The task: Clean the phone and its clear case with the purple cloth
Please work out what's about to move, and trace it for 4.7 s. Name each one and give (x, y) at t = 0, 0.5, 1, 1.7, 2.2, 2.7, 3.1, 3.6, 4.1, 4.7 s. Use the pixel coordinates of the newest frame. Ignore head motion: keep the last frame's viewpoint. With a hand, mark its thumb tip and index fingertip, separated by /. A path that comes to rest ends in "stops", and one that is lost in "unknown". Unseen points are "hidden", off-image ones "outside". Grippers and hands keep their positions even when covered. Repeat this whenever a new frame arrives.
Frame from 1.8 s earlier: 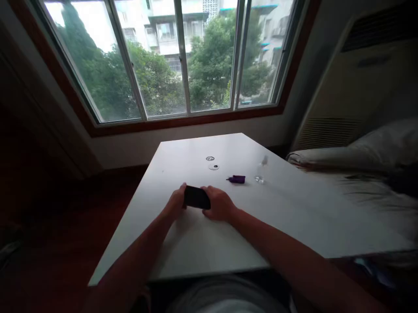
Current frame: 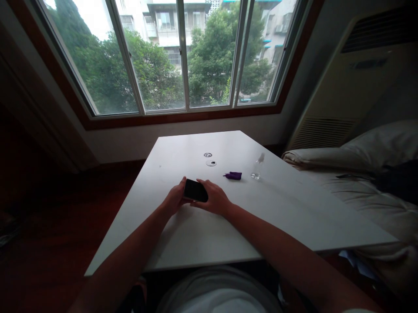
black smartphone: (197, 190) (200, 192) (213, 184) (225, 184) (218, 189) stops
small clear spray bottle: (258, 168) (258, 168) (258, 168) (258, 168) (258, 168) (258, 168) (258, 168) (258, 168) (259, 164) (212, 175)
clear spray bottle cap: (261, 157) (261, 157) (261, 157) (261, 157) (261, 157) (261, 157) (261, 157) (261, 157) (262, 157) (207, 165)
left hand: (187, 177)/(193, 187) (191, 178)/(189, 192) (190, 180)/(192, 189) (179, 183)/(179, 178) (201, 207)/(198, 189) (190, 194)/(188, 187) (192, 196)/(191, 187) (192, 196)/(191, 187) (192, 196)/(191, 188) (188, 180)/(189, 176)
right hand: (192, 205)/(197, 180) (192, 204)/(196, 181) (201, 190)/(215, 173) (221, 173)/(222, 174) (215, 179)/(217, 175) (215, 181)/(215, 175) (215, 181)/(214, 176) (220, 179)/(220, 175) (252, 166)/(272, 163) (212, 182)/(214, 172)

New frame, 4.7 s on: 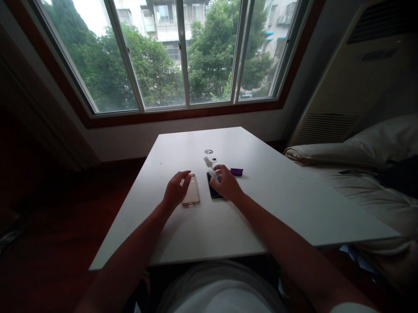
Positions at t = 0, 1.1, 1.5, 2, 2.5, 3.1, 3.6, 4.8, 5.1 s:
small clear spray bottle: (213, 172) (204, 185) (217, 172) (229, 173) (244, 168) (250, 174) (247, 173) stops
clear spray bottle cap: (208, 162) (196, 181) (174, 175) hidden hidden hidden hidden hidden hidden
left hand: (189, 177)/(191, 173) (195, 180)/(195, 179) (172, 169)/(174, 180) (183, 175)/(182, 187) stops
right hand: (214, 179)/(215, 169) (203, 190)/(198, 179) (216, 176)/(215, 168) (226, 167)/(229, 155) (241, 166)/(241, 154) (246, 168)/(252, 157) (242, 170)/(245, 158) (241, 173)/(243, 164) (242, 172)/(244, 162)

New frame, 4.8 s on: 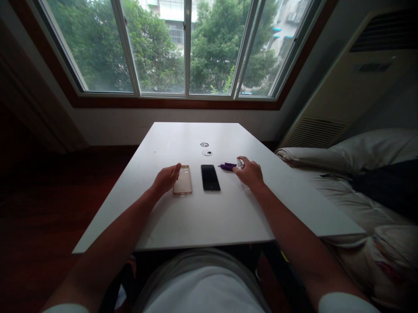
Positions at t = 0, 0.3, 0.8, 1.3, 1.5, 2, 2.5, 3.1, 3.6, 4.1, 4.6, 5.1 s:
small clear spray bottle: (240, 168) (240, 167) (243, 166) (218, 170) (210, 173) (210, 173) (207, 179) (230, 164) (258, 165) (256, 163) stops
clear spray bottle cap: hidden hidden hidden hidden hidden (195, 176) (198, 178) (230, 155) (265, 154) (261, 153) stops
left hand: (179, 165)/(177, 178) (179, 165)/(177, 178) (179, 165)/(177, 178) (187, 170)/(184, 171) (195, 177)/(191, 174) (197, 179)/(193, 176) (198, 182)/(198, 176) (194, 177)/(192, 165) (187, 172)/(185, 164) (187, 172)/(185, 164) (177, 171)/(173, 171) (177, 175)/(171, 174)
right hand: (235, 167)/(238, 158) (236, 167)/(239, 157) (239, 166)/(242, 156) (214, 175)/(213, 164) (208, 179)/(203, 168) (209, 179)/(202, 168) (203, 187)/(199, 174) (224, 165)/(232, 153) (258, 157)/(264, 155) (252, 157)/(262, 154) (232, 164)/(232, 160) (231, 169)/(232, 169)

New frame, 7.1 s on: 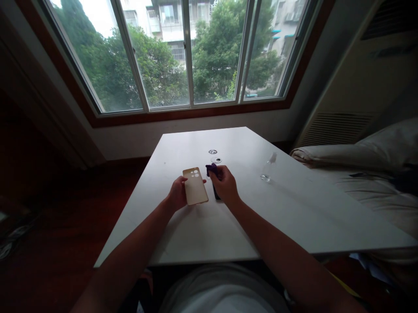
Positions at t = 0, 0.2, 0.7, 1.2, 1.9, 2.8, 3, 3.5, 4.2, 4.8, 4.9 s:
clear yellowish phone case: (195, 186) (198, 190) (196, 195) (194, 197) (193, 194) (197, 193) (198, 195) (197, 194) (199, 187) (200, 193) (200, 192)
purple cloth: (214, 170) (208, 176) (209, 176) (199, 186) (198, 188) (202, 181) (203, 180) (204, 179) (212, 175) (206, 176) (206, 176)
left hand: (190, 179)/(201, 178) (192, 177)/(205, 182) (194, 176)/(207, 185) (195, 178)/(205, 184) (193, 174)/(202, 180) (197, 178)/(201, 175) (199, 178)/(203, 177) (197, 176)/(206, 183) (205, 188)/(197, 167) (207, 194)/(197, 172) (206, 193)/(197, 171)
right hand: (210, 172)/(212, 170) (205, 177)/(207, 173) (207, 178)/(207, 173) (198, 188)/(194, 181) (197, 193)/(191, 183) (202, 185)/(197, 175) (204, 183)/(198, 173) (204, 183)/(200, 173) (207, 175)/(207, 174) (210, 180)/(200, 172) (209, 180)/(199, 171)

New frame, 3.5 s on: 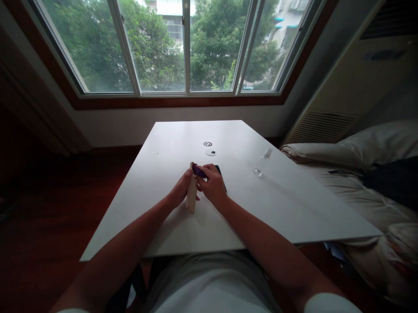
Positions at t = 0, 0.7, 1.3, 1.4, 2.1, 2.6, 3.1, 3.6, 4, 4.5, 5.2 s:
clear yellowish phone case: (192, 189) (194, 184) (195, 185) (195, 185) (196, 188) (196, 191) (201, 193) stops
purple cloth: (199, 172) (207, 169) (202, 170) (202, 171) (202, 178) (204, 185) (205, 180) (204, 186) (207, 176) (207, 180) (208, 176)
left hand: (192, 169)/(200, 176) (200, 182)/(192, 160) (201, 188)/(192, 165) (201, 188)/(192, 164) (203, 187)/(196, 168) (203, 188)/(200, 174) (207, 196)/(204, 178) (205, 195)/(203, 180) (207, 195)/(205, 179) (207, 196)/(206, 180) (208, 199)/(207, 182)
right hand: (199, 176)/(195, 166) (203, 169)/(202, 168) (206, 175)/(196, 166) (205, 174)/(195, 165) (209, 187)/(199, 180) (209, 189)/(200, 183) (212, 184)/(203, 177) (211, 189)/(199, 183) (212, 181)/(203, 172) (212, 185)/(203, 177) (213, 180)/(204, 171)

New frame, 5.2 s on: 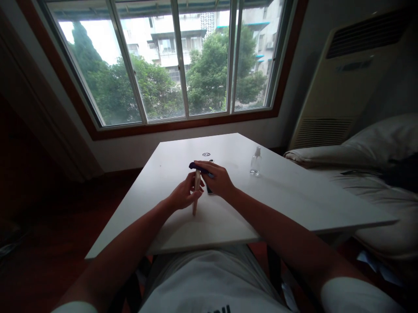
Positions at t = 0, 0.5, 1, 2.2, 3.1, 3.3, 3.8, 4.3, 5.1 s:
clear yellowish phone case: (197, 190) (194, 191) (195, 184) (194, 184) (191, 182) (194, 182) (194, 182) (191, 181) (180, 179)
purple cloth: (199, 168) (195, 174) (199, 169) (200, 166) (202, 171) (204, 163) (203, 165) (202, 172) (198, 183)
left hand: (202, 192)/(201, 178) (200, 190)/(198, 173) (194, 177)/(189, 172) (193, 175)/(192, 171) (190, 172)/(188, 171) (193, 175)/(192, 174) (192, 174)/(191, 172) (189, 171)/(187, 171) (168, 162)/(172, 167)
right hand: (204, 173)/(195, 163) (200, 178)/(190, 169) (203, 172)/(194, 162) (198, 170)/(194, 161) (196, 175)/(196, 168) (201, 167)/(201, 159) (198, 169)/(198, 164) (197, 174)/(197, 170) (191, 187)/(191, 183)

